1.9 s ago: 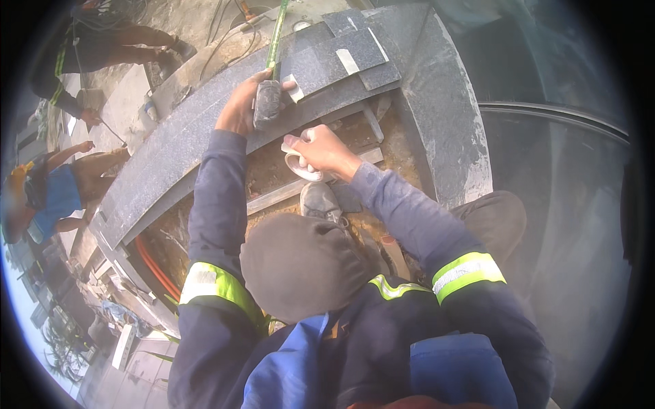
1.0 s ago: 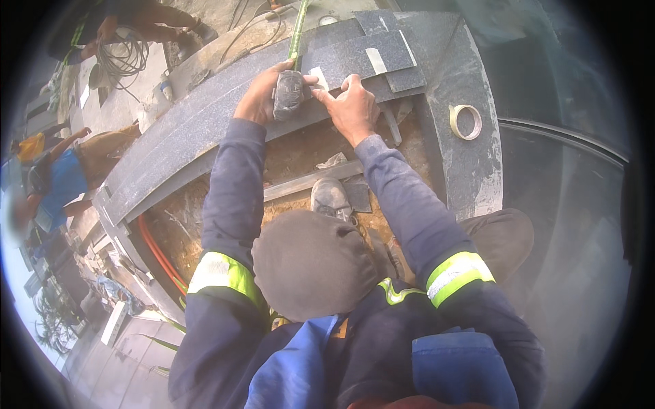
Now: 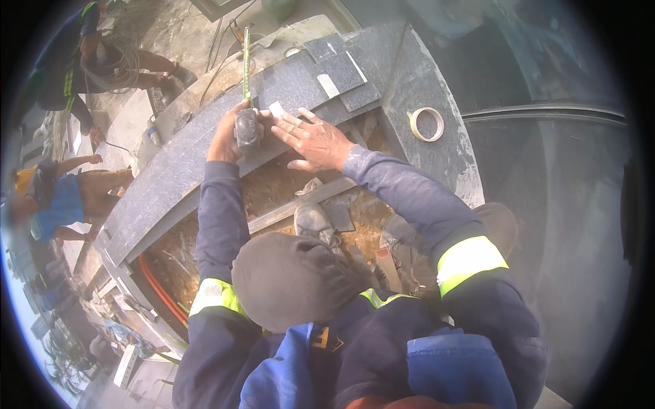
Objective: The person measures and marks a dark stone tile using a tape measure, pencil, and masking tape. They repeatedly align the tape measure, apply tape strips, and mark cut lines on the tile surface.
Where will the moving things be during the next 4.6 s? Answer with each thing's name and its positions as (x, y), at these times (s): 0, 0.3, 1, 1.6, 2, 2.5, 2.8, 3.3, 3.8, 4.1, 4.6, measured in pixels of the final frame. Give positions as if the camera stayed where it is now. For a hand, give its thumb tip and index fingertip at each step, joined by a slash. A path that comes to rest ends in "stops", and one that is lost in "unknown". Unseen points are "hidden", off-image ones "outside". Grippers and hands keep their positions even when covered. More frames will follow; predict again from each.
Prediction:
tape measure with green blade: (247, 129) (251, 128) (279, 230) (244, 164) (241, 178) (224, 163) (243, 119) (242, 139) (232, 157) (224, 189) (215, 189)
left hand: (246, 101)/(256, 102) (243, 102)/(256, 105) (287, 197)/(280, 205) (270, 140)/(258, 142) (273, 154)/(261, 158) (260, 118)/(238, 131) (274, 29)/(251, 63) (264, 74)/(249, 94) (255, 107)/(237, 120) (239, 158)/(234, 155) (227, 155)/(227, 152)
right hand: (290, 165)/(279, 128) (391, 142)/(379, 109) (441, 122)/(440, 100) (379, 58)/(369, 48) (361, 51)/(352, 42) (377, 101)/(372, 102) (351, 124)/(351, 123) (302, 127)/(302, 128) (309, 121)/(315, 129) (271, 155)/(272, 154) (291, 146)/(279, 147)

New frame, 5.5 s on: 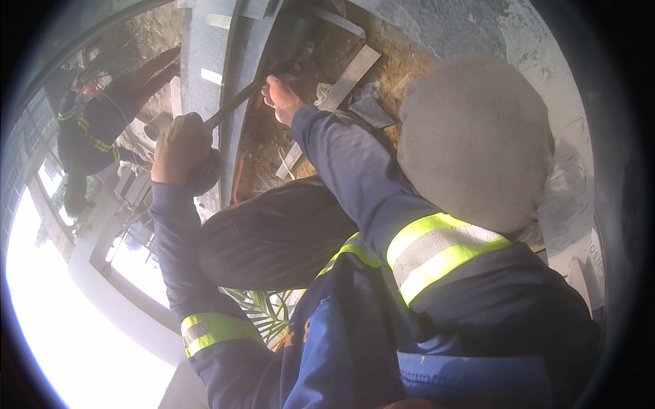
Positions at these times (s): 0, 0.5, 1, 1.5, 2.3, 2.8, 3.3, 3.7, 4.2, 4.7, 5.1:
tape measure with green blade: (205, 170) (203, 170) (208, 156) (191, 179) (181, 31) (189, 19) (194, 27) (190, 49) (189, 50) (176, 91) (251, 122)
left hand: (200, 139)/(197, 135) (204, 133)/(196, 136) (202, 134)/(201, 131) (188, 152)/(190, 151) (154, 41)/(155, 45) (166, 30)/(168, 32) (182, 30)/(184, 29) (184, 40)/(184, 34) (191, 37)/(186, 34) (178, 59)/(184, 58) (257, 86)/(249, 89)
right hand: (268, 75)/(262, 81) (267, 79)/(266, 81) (273, 76)/(270, 78) (290, 79)/(288, 85) (234, 49)/(253, 46) (236, 43)/(245, 47) (237, 40)/(246, 43) (237, 40)/(247, 43) (237, 38)/(247, 43) (254, 55)/(262, 59) (299, 76)/(295, 84)

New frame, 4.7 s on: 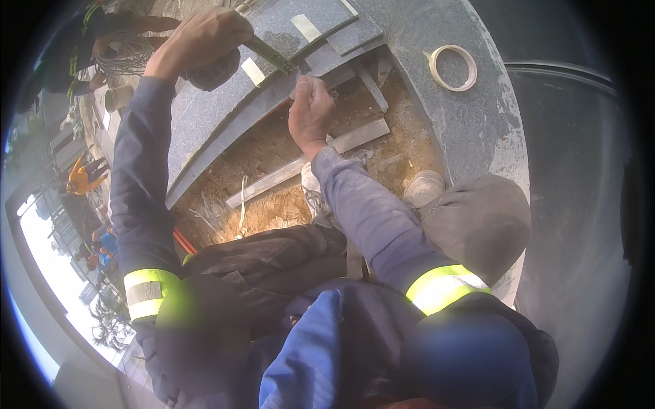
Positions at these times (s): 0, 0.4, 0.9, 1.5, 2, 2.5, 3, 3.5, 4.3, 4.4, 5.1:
tape measure with green blade: (213, 67) (264, 140) (265, 127) (274, 133) (267, 133) (267, 131) (269, 131) (207, 138) (218, 61) stops
left hand: (240, 38)/(243, 41) (286, 109)/(277, 108) (288, 98)/(269, 95) (294, 115)/(287, 107) (283, 105)/(272, 99) (283, 102)/(270, 100) (284, 104)/(270, 101) (220, 108)/(225, 110) (219, 55)/(216, 55) (218, 53)/(216, 49) (223, 53)/(225, 47)
right hand: (297, 81)/(295, 88) (304, 119)/(296, 124) (287, 101)/(278, 103) (269, 102)/(265, 103) (274, 100)/(271, 101) (275, 100)/(274, 100) (276, 98)/(275, 99) (270, 118)/(268, 115) (267, 85)/(267, 78) (277, 81)/(278, 73) (291, 73)/(288, 68)

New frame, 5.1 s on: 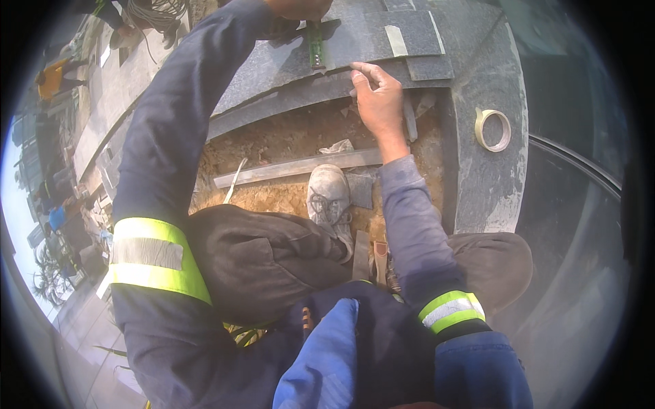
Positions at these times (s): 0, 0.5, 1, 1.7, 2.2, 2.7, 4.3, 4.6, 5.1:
tape measure with green blade: (283, 28) (275, 28) (279, 28) (276, 28) (279, 29) (278, 29) (330, 20) (346, 17) (357, 19)
left hand: (298, 20)/(303, 15) (283, 21)/(289, 18) (284, 20)/(294, 16) (285, 22)/(294, 13) (290, 22)/(299, 12) (292, 24)/(299, 13) (362, 5)/(353, 3) (370, 2)/outside (379, 4)/outside
right hand: (356, 73)/(352, 66) (350, 74)/(348, 66) (330, 81)/(336, 62) (333, 81)/(335, 62) (329, 86)/(331, 62) (336, 79)/(330, 62) (393, 67)/(403, 61) (395, 65)/(404, 59) (398, 54)/(398, 57)

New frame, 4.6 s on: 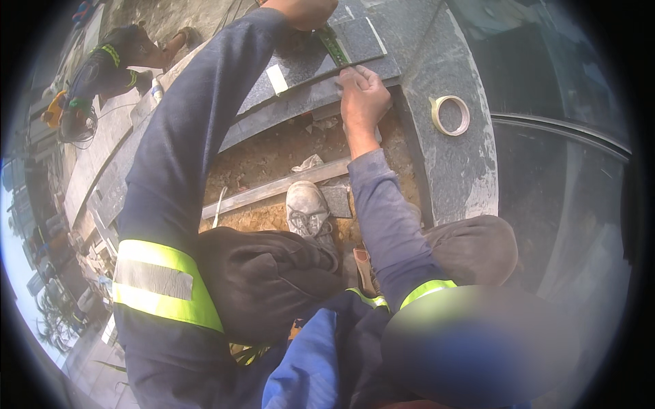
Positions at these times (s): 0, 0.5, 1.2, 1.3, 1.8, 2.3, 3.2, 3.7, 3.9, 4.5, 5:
tape measure with green blade: (297, 39) (307, 39) (305, 45) (306, 45) (314, 44) (311, 33) (322, 41) (311, 28) (316, 26) (294, 24) (295, 22)
left hand: (316, 21)/(309, 16) (325, 20)/(321, 13) (335, 33)/(319, 23) (335, 34)/(321, 23) (335, 28)/(327, 20) (325, 27)/(315, 20) (330, 29)/(321, 22) (347, 29)/(350, 26) (354, 22)/(357, 20) (331, 26)/(338, 25) (334, 28)/(339, 22)
right hand: (345, 74)/(354, 68) (346, 64)/(348, 67) (346, 64)/(344, 70) (345, 64)/(345, 70) (349, 64)/(356, 65) (544, 153)/(560, 118) (381, 360)/(384, 348) (436, 253)/(413, 186) outside (264, 163)/(265, 142) (266, 164)/(250, 148)

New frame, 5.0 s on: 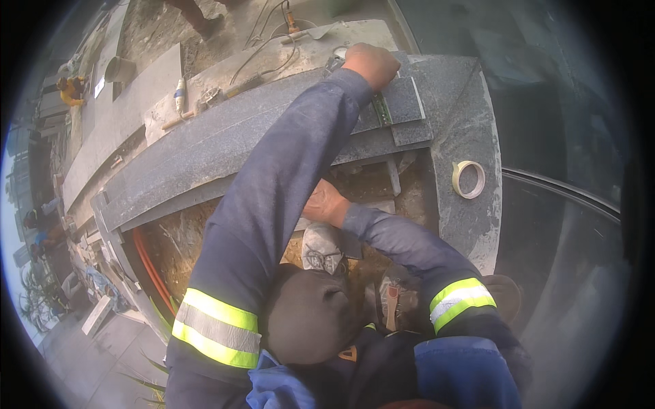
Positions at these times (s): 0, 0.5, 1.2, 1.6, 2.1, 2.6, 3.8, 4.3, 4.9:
tape measure with green blade: (338, 65) (338, 69) (337, 73) (336, 74) (340, 70) (359, 90) (367, 89) stops
right hand: (293, 207)/(278, 188) (413, 62)/(416, 51) (304, 90)/(292, 78) (520, 270)/(512, 264) (404, 315)/(399, 313) (385, 394)/(383, 391) (394, 127)/(393, 121) stops

